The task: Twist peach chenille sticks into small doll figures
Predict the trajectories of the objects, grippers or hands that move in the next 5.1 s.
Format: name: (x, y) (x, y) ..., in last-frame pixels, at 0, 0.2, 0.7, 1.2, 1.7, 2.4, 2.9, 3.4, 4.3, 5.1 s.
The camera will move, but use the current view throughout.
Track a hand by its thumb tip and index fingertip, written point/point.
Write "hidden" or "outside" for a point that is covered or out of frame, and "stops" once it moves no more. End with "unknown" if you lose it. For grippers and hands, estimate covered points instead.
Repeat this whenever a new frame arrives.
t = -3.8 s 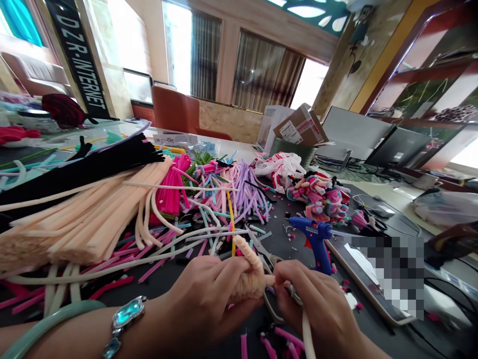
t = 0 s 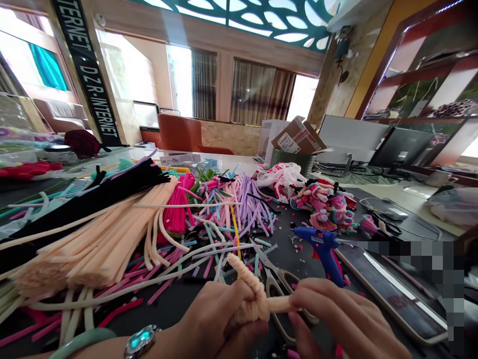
long peach chenille stick: hidden (346, 348) (344, 345) (341, 342) (343, 358) outside outside outside outside outside
left hand: (261, 315)/(252, 316) (259, 315)/(251, 322) (260, 308)/(253, 315) (260, 313)/(253, 321) (258, 308)/(251, 318) (256, 316)/(261, 306) (255, 308)/(259, 308) (257, 312)/(264, 306) (262, 318)/(269, 315) (257, 314)/(261, 311)
right hand: (305, 304)/(294, 299) (301, 303)/(294, 305) (297, 290)/(293, 303) (308, 302)/(299, 299) (302, 295)/(293, 291) (299, 306)/(284, 295) (291, 309)/(274, 309) (287, 294)/(276, 291) (280, 305)/(273, 305) (281, 299)/(276, 301)

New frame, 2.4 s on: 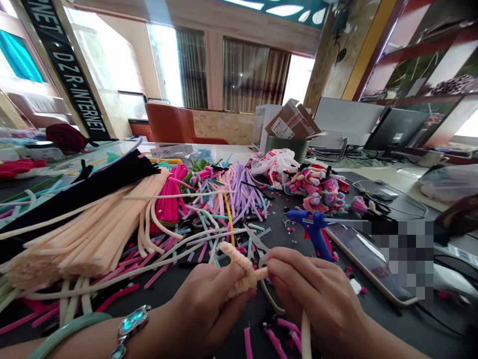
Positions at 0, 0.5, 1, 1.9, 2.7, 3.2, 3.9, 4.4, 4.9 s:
long peach chenille stick: (306, 334) (298, 337) (296, 330) (290, 334) (305, 333) (309, 329) (318, 322) (314, 331) (310, 336)
left hand: (244, 291)/(250, 282) (245, 284)/(249, 284) (246, 287)/(253, 282) (250, 293)/(258, 289) (246, 289)/(250, 287) (247, 288)/(252, 289) (249, 280)/(246, 284) (257, 294)/(251, 306) (256, 291)/(246, 305)
right hand: (285, 279)/(270, 271) (277, 282)/(262, 283) (274, 269)/(264, 268) (267, 280)/(261, 280) (269, 275)/(265, 277) (263, 283)/(264, 292) (265, 283)/(264, 283) (272, 309)/(276, 304) (270, 312)/(287, 314)

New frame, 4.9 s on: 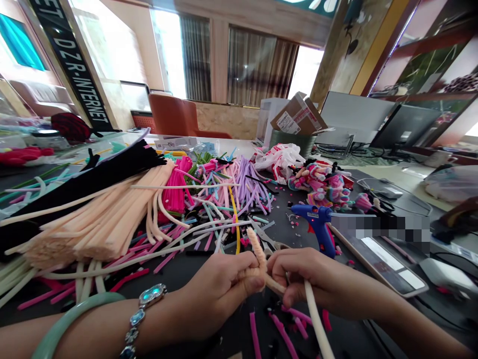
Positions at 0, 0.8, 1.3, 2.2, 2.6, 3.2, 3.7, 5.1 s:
twisted peach chenille doll figure: (261, 263) (257, 260) (257, 261) (256, 258) (255, 258) (253, 255) (254, 257) (257, 259)
long peach chenille stick: (316, 319) (321, 312) (326, 313) (338, 308) (364, 298) (383, 212) (330, 157) (310, 176)
left hand: (264, 278)/(253, 290) (259, 276)/(251, 288) (258, 278)/(254, 287) (255, 275)/(252, 283) (254, 275)/(250, 286) (254, 271)/(248, 284) (257, 274)/(252, 284) (260, 276)/(253, 286)
right hand: (277, 297)/(293, 300) (278, 283)/(283, 288) (277, 282)/(273, 288) (274, 276)/(262, 272) (275, 280)/(262, 274) (278, 282)/(270, 276) (274, 281)/(272, 278) (277, 267)/(284, 283)

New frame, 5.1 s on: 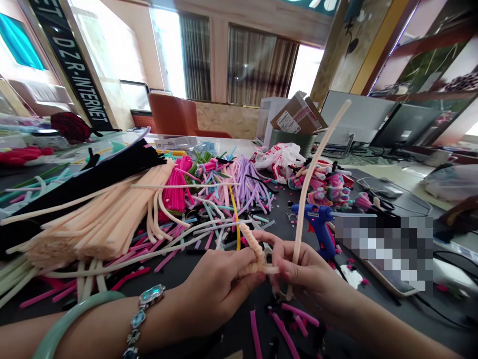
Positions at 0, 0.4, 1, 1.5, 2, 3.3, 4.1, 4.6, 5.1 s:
long peach chenille stick: (310, 175) (314, 160) (257, 144) (266, 150) (195, 206) (316, 184) (317, 190) (345, 161) (314, 180)
left hand: (260, 274)/(253, 285) (259, 266)/(247, 283) (258, 264)/(247, 279) (258, 272)/(252, 283) (253, 273)/(255, 279) (264, 288)/(257, 297) (255, 272)/(253, 276) (261, 270)/(251, 284) (264, 269)/(256, 280)
right hand: (277, 265)/(285, 281) (278, 262)/(276, 270) (270, 265)/(263, 271) (270, 264)/(265, 277) (264, 279)/(262, 275) (275, 288)/(281, 292) (275, 262)/(280, 279) (283, 257)/(274, 266) (278, 255)/(276, 271)

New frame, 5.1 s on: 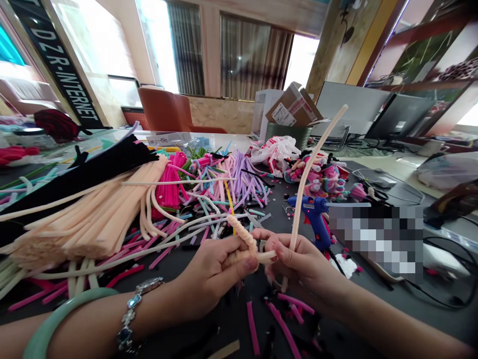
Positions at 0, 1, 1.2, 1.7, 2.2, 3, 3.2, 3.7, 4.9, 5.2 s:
twisted peach chenille doll figure: (250, 248) (254, 262) (255, 265) (263, 269) (255, 250) (260, 250) (261, 250) (261, 252) (258, 245) (258, 244)
long peach chenille stick: (307, 170) (382, 164) (383, 172) (409, 204) (391, 185) (328, 148) (353, 125) (367, 142) (348, 134) (371, 132)
left hand: (258, 261)/(250, 272) (256, 274)/(255, 257) (251, 280)/(257, 260) (259, 277)/(262, 267) (252, 262)/(254, 247) (258, 255)/(259, 262) (262, 252)/(261, 263) (259, 256)/(260, 262) (259, 250)/(261, 256) (258, 248)/(256, 263)
right hand: (272, 246)/(270, 262) (265, 249)/(266, 249) (265, 253)/(265, 254) (264, 256)/(266, 258) (267, 245)/(264, 251) (256, 257)/(258, 262) (259, 259)/(256, 257) (264, 254)/(259, 256) (269, 244)/(260, 253) (267, 244)/(256, 254)

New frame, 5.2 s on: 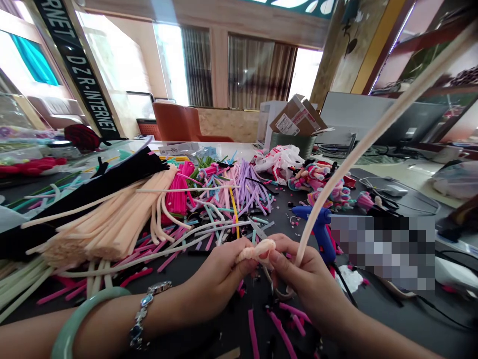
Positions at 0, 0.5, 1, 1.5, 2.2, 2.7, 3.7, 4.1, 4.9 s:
twisted peach chenille doll figure: (258, 251) (259, 251) (258, 253) (257, 255) (257, 258) (256, 261) (254, 267) (254, 268) (249, 266)
long peach chenille stick: (361, 148) (370, 173) (326, 149) (321, 141) (290, 207) (291, 195) (294, 186) (295, 178) (244, 179)
left hand: (258, 255)/(257, 270) (259, 259)/(258, 278) (256, 259)/(253, 277) (257, 262)/(254, 280) (253, 260)/(253, 276) (253, 261)/(249, 280) (261, 271)/(243, 286) (262, 269)/(246, 283) (255, 264)/(244, 280)
right hand: (266, 252)/(256, 260) (268, 255)/(262, 268) (264, 255)/(258, 267) (264, 252)/(260, 267) (270, 245)/(275, 265) (266, 252)/(270, 271) (264, 255)/(266, 276) (262, 261)/(267, 285) (258, 264)/(258, 275)

